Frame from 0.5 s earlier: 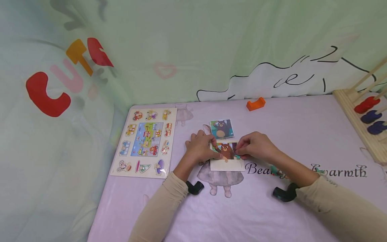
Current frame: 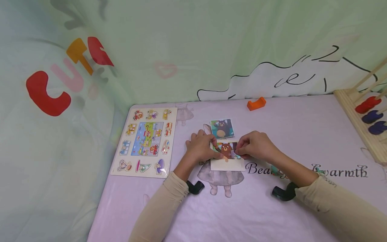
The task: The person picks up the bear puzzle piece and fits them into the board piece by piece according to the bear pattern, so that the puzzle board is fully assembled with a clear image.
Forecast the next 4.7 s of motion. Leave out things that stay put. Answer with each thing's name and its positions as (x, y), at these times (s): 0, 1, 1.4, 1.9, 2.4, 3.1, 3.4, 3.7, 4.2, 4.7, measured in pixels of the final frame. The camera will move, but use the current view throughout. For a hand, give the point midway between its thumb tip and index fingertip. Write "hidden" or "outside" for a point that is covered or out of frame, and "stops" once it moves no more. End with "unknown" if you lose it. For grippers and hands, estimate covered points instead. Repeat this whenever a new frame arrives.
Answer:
right hand: (245, 152) (245, 152) (246, 151) (247, 152) (247, 152) (247, 152) (247, 152) (247, 152) (259, 156) (279, 164)

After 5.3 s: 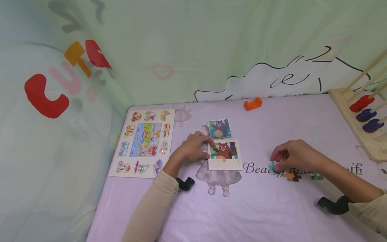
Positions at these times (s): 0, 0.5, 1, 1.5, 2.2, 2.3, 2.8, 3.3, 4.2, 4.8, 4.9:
teal corner puzzle piece with bear foot: (275, 169) (275, 168) (270, 164) (250, 161) (228, 159) (226, 159) (217, 161) stops
right hand: (280, 166) (280, 166) (278, 162) (258, 157) (236, 155) (235, 155) (228, 156) stops

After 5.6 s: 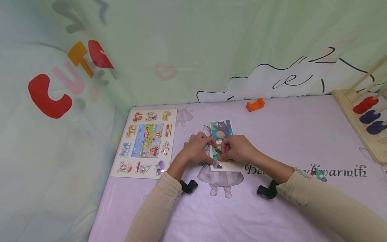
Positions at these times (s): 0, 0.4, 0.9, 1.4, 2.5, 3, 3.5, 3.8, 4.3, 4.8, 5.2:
orange and brown bear-belly puzzle piece: hidden hidden hidden hidden (295, 178) (296, 178) (293, 174) (292, 172) (292, 171) (290, 169) (282, 167)
right hand: (230, 157) (230, 157) (231, 157) (242, 153) (295, 167) (297, 173) (297, 171) (297, 172) (297, 171) (295, 168) (289, 166)

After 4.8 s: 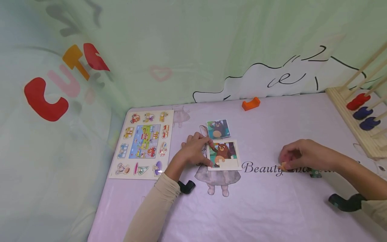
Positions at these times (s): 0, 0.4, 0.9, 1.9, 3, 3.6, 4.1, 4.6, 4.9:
orange and brown bear-belly puzzle piece: (285, 167) (278, 165) (271, 160) (251, 159) (227, 159) (224, 161) stops
right hand: (291, 165) (285, 163) (277, 160) (259, 158) (240, 157) (236, 159) stops

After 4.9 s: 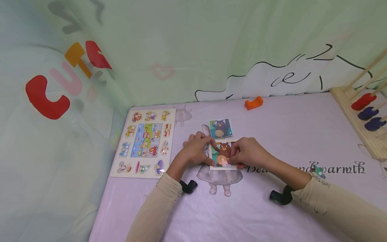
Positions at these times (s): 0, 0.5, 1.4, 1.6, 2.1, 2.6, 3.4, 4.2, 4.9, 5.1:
right hand: (239, 161) (243, 158) (241, 159) (241, 159) (241, 159) (241, 158) (249, 155) (291, 157) (316, 164) (319, 166)

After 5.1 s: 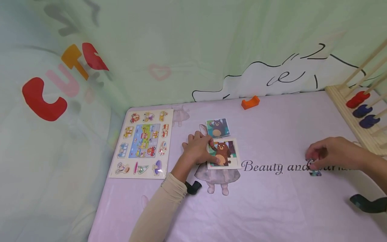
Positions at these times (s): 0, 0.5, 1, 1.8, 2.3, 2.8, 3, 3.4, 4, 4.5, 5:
teal spotted corner puzzle piece: (315, 171) (314, 169) (313, 168) (284, 163) (260, 159) (242, 159) (237, 159) (233, 160) stops
right hand: (315, 164) (315, 165) (315, 164) (289, 158) (268, 155) (250, 154) (245, 154) (241, 155) (240, 156) (240, 156) (246, 161)

